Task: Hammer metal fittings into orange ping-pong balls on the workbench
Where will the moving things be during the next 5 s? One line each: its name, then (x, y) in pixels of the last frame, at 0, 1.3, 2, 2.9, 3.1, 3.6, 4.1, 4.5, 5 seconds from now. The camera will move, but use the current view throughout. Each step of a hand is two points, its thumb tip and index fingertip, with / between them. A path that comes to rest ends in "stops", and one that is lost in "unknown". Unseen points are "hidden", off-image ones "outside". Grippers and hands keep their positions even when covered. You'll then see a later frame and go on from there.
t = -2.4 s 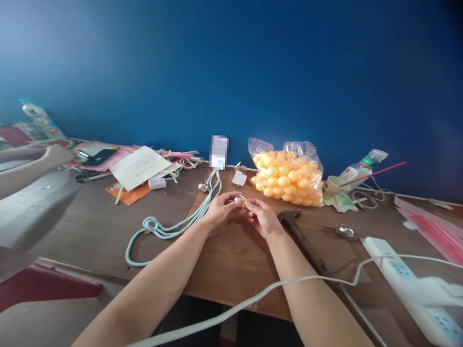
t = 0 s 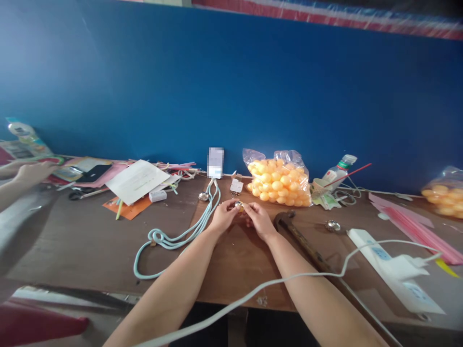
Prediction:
orange ping-pong ball with metal fitting: (238, 206) (236, 204) (236, 205) (228, 203) (230, 202) (231, 202) (234, 202) (237, 203) (238, 204)
wooden-handled claw hammer: (304, 246) (281, 263) (279, 265) (298, 242) (293, 240) (298, 236) stops
left hand: (242, 206)/(239, 200) (235, 201)/(236, 199) (237, 201)/(237, 199) (231, 198)/(228, 197) (231, 199)/(229, 197) (231, 199)/(229, 197) (233, 199)/(234, 197) (235, 200)/(236, 197) (236, 201)/(237, 199)
right hand: (245, 204)/(246, 209) (261, 220)/(258, 226) (258, 219)/(254, 225) (290, 233)/(295, 233) (277, 217)/(276, 212) (246, 205)/(242, 206) stops

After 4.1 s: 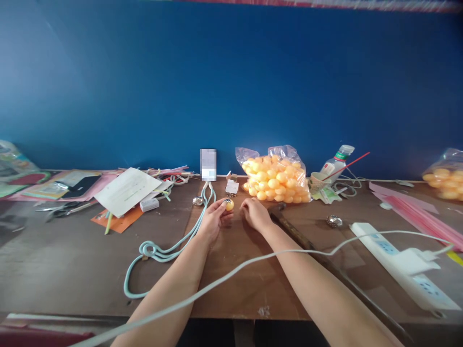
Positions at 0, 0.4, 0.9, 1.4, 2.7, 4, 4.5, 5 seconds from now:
left hand: (227, 202)/(228, 200) (229, 202)/(230, 200) (231, 204)/(232, 201) (235, 205)/(235, 202) stops

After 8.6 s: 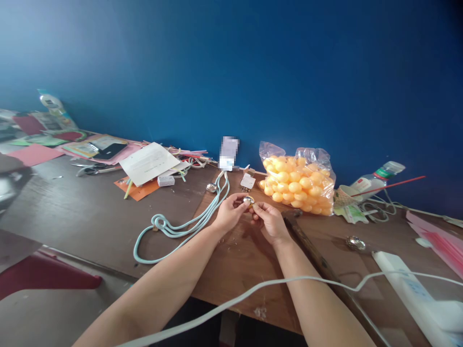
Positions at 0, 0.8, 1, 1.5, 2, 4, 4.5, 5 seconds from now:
wooden-handled claw hammer: (310, 251) (310, 251) (310, 251) (310, 251) (310, 251) (301, 248) (294, 282) (290, 281)
left hand: (251, 202)/(249, 195) (250, 203)/(248, 196) (251, 203)/(248, 196) (251, 200)/(251, 196) (250, 201)/(249, 197) (244, 195)/(245, 196) (246, 197)/(248, 198) (248, 198)/(250, 199)
right hand: (254, 205)/(254, 208) (252, 205)/(256, 208) (252, 204)/(257, 206) (259, 199)/(257, 203) (254, 201)/(256, 204) (297, 243)/(298, 246) (280, 240)/(271, 235) (271, 241)/(265, 235)

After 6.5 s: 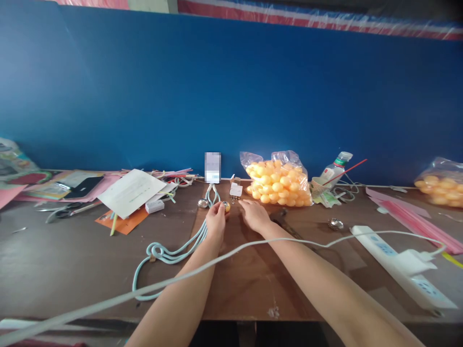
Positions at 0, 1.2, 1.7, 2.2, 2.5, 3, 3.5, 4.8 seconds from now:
orange ping-pong ball with metal fitting: (226, 207) (229, 207) (231, 207) (231, 207) (231, 206) (226, 207) (222, 205) (215, 202)
small white box: (236, 190) (230, 181) (228, 188) (223, 190) (223, 191) (223, 191) (221, 190) (226, 192)
left hand: (224, 203)/(223, 202) (228, 202)/(227, 202) (228, 203)/(227, 202) (228, 203)/(228, 202) (229, 203)/(228, 202) (223, 202)/(223, 201) (217, 201)/(218, 200) (210, 198)/(210, 199)
right hand: (243, 209)/(239, 202) (237, 194)/(231, 184) (236, 192)/(231, 187) (238, 192)/(234, 186) (232, 194)/(229, 192) (235, 207)/(228, 204) (226, 200)/(221, 199) (223, 210)/(222, 210)

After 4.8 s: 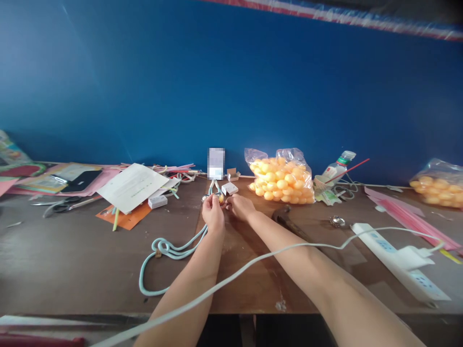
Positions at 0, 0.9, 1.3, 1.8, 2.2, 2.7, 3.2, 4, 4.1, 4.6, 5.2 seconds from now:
orange ping-pong ball with metal fitting: (220, 199) (229, 201) (242, 204) (244, 205) (245, 207) (247, 209) stops
left hand: (215, 194)/(215, 195) (225, 196)/(226, 197) (237, 200)/(238, 196) (242, 204)/(243, 198) (242, 205)/(244, 200) (243, 206)/(245, 201) (243, 207)/(246, 202) (245, 207)/(247, 202) (246, 207)/(247, 202) (252, 207)/(249, 203) (253, 208)/(250, 204)
right hand: (227, 206)/(226, 206) (248, 199)/(247, 201) (258, 207)/(258, 209) stops

